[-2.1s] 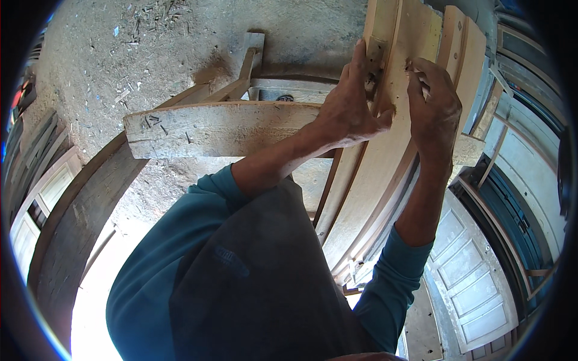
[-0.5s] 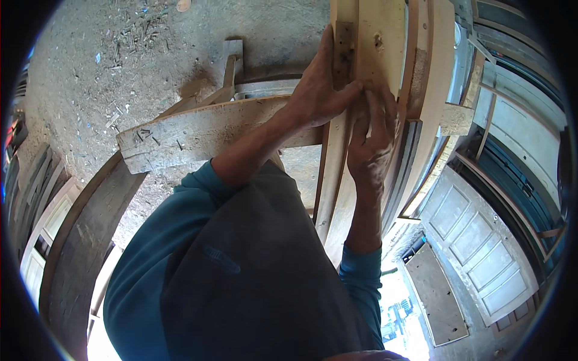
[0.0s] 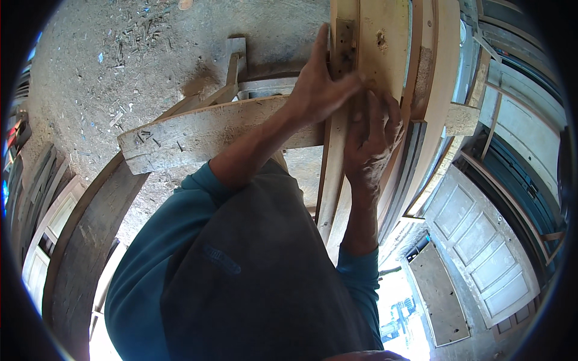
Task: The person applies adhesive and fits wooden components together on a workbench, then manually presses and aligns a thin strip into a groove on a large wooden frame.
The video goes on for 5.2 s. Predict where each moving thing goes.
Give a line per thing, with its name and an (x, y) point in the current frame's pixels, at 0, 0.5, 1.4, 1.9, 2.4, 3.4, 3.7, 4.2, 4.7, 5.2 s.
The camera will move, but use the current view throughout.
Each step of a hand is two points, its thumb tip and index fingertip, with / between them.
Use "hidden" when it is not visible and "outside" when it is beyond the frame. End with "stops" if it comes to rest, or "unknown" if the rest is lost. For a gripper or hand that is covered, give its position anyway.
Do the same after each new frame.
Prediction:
left hand: (362, 73)/(328, 30) (356, 28)/(361, 33) (354, 27)/(355, 38) stops
right hand: (362, 118)/(373, 93) (357, 119)/(368, 93) (374, 67)/(385, 46) (371, 73)/(381, 51) (373, 66)/(383, 43) (375, 69)/(384, 47) (375, 63)/(385, 41) (372, 65)/(385, 44) (372, 66)/(383, 44) (372, 60)/(383, 37)

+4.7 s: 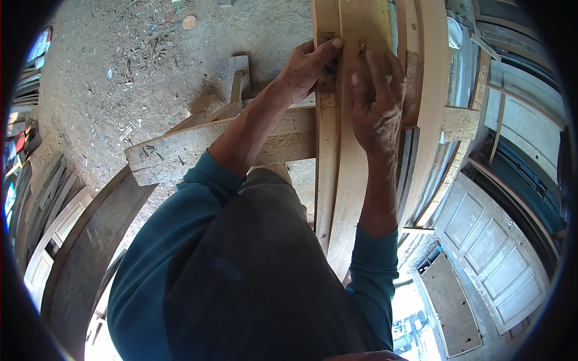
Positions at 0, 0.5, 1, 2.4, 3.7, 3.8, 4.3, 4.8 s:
left hand: (338, 41)/(343, 51) (339, 41)/(344, 49) (339, 41)/(343, 50) (339, 40)/(341, 48) (318, 13)/(314, 7) (313, 3)/outside outside outside
right hand: (358, 76)/(367, 54) (357, 71)/(367, 47) (361, 74)/(369, 50) (367, 57)/(380, 40) (390, 322)/(392, 323) (375, 336)/(374, 336) (352, 304)/(350, 302) (360, 303)/(360, 301)

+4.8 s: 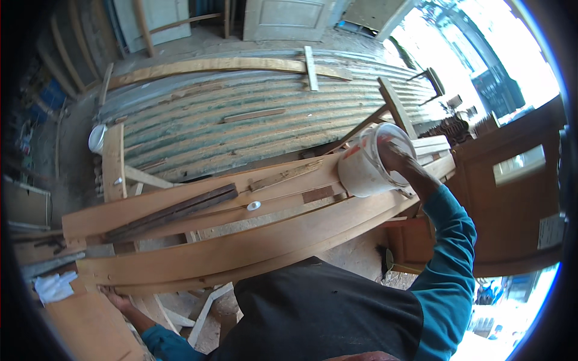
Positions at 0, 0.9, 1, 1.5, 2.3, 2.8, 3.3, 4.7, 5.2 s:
pinch of brown sawdust filler: hidden (165, 208) (134, 226) (87, 268) (90, 268) (89, 270) (88, 270) (93, 271) (93, 271)
left hand: (98, 284)/(101, 276) (98, 280)/(106, 270) (96, 278)/(104, 268) (95, 278)/(104, 266) (95, 277)/(106, 264) (95, 278)/(105, 265) (95, 279)/(104, 264) (104, 273)/(108, 265) (94, 283)/(99, 275)
right hand: (384, 141)/(383, 140) (168, 205)/(161, 203) (137, 224)/(128, 221) (86, 267)/(86, 264) (88, 267)/(88, 264) (88, 268)/(88, 266) (87, 267)/(86, 266) (97, 264)/(96, 260) (273, 180)/(270, 172)

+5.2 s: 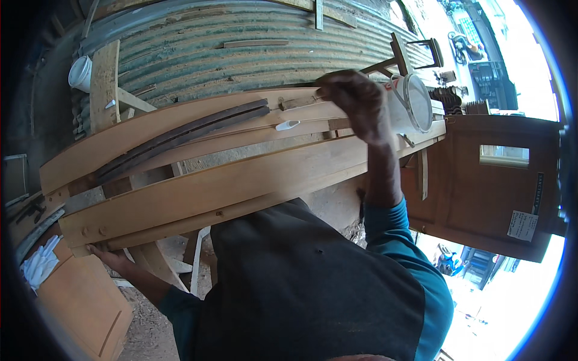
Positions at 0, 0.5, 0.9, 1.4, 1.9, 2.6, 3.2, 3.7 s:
left hand: (86, 246)/(89, 235) (87, 248)/(91, 237) (90, 243)/(92, 227) (92, 236)/(93, 221) (91, 228)/(89, 216) (90, 231)/(87, 215) (90, 234)/(89, 220) (89, 236)/(94, 222)
right hand: (327, 92)/(325, 84) (408, 91)/(412, 79) (138, 224)/(115, 212) (102, 237)/(83, 228) (98, 229)/(82, 222) (97, 222)/(80, 218) (102, 230)/(82, 222) (103, 237)/(83, 227)

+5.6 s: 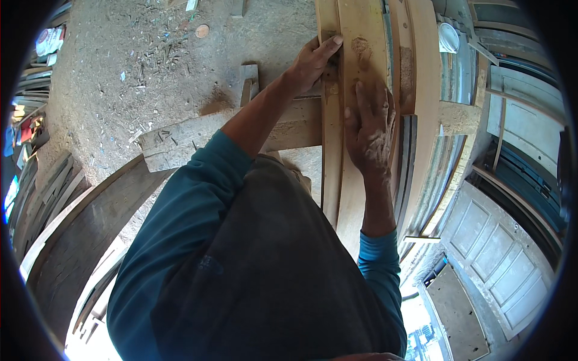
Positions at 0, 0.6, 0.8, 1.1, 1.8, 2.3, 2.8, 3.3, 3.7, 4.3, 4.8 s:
right hand: (353, 111)/(361, 85) (347, 109)/(363, 80) (343, 84)/(366, 56) (340, 71)/(361, 46) (357, 111)/(368, 83) (340, 118)/(356, 89) (340, 113)/(360, 86) (342, 106)/(366, 79) (337, 108)/(357, 80) (342, 105)/(360, 82) (354, 103)/(363, 86)

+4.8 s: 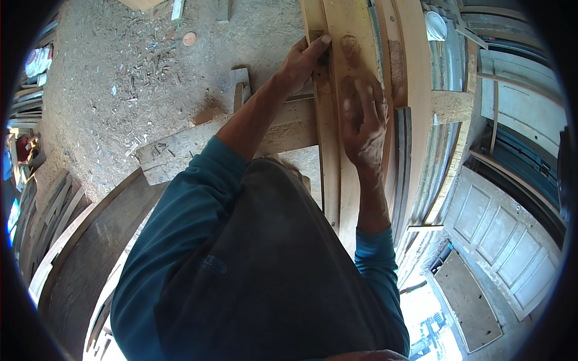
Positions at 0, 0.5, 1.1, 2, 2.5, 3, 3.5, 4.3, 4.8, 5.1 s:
right hand: (348, 100)/(355, 82) (343, 109)/(354, 87) (341, 103)/(353, 86) (341, 101)/(348, 81) (342, 98)/(351, 79) (342, 99)/(352, 79) (345, 100)/(353, 84) (336, 103)/(350, 83) (333, 103)/(357, 79) (323, 110)/(348, 82)

